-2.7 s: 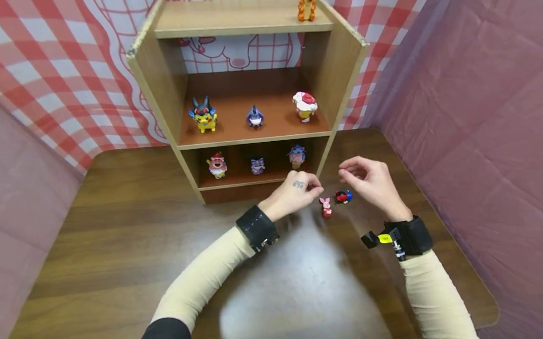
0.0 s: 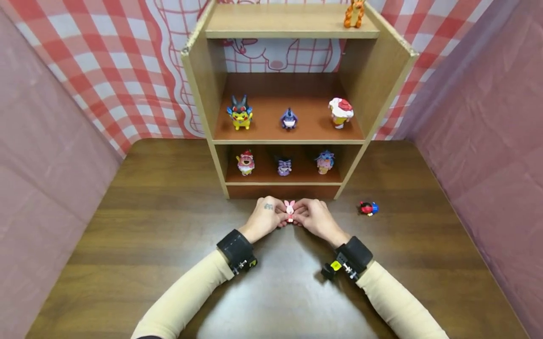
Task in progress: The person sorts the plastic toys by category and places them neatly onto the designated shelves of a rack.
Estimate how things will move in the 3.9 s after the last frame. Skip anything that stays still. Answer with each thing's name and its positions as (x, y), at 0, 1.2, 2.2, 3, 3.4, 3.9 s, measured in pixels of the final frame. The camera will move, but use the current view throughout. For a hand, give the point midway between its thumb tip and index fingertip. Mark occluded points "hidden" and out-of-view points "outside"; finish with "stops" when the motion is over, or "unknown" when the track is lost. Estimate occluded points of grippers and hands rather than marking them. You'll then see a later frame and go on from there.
pink Piglet figurine: (290, 211) (287, 212) (286, 199) (290, 173) (291, 153) hidden
left hand: (296, 215) (291, 214) (291, 201) (294, 177) (295, 158) unknown
right hand: (298, 213) (292, 213) (293, 200) (296, 177) (297, 160) unknown

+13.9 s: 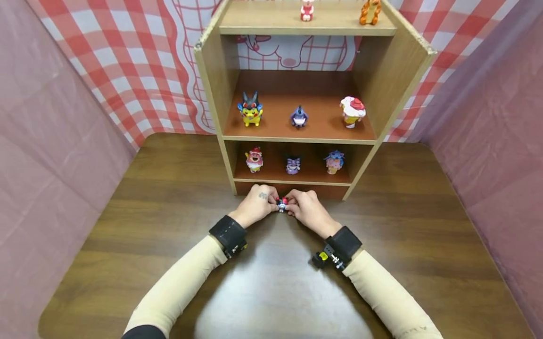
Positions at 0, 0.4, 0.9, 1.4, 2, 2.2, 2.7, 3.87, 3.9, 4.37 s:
blue Doraemon figurine with red and black hat: (282, 204) (270, 205) (259, 204) (258, 203) (258, 196) (258, 191) (255, 179) (254, 125) (254, 123) (255, 97)
left hand: (283, 205) (272, 206) (262, 205) (263, 203) (262, 196) (261, 192) (259, 177) (255, 127) (254, 125) (253, 103)
right hand: (290, 203) (278, 203) (267, 203) (266, 201) (266, 195) (264, 191) (263, 178) (263, 125) (264, 124) (266, 99)

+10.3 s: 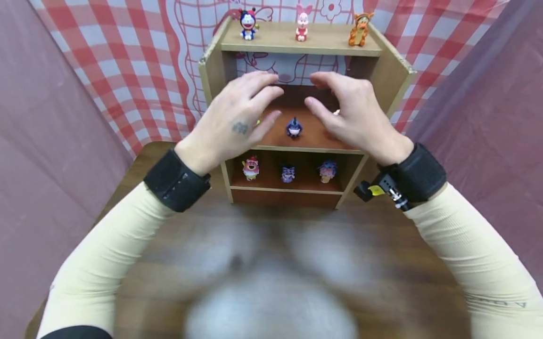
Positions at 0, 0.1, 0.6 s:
left hand: (285, 101) (284, 116) (274, 145)
right hand: (313, 90) (318, 106) (325, 151)

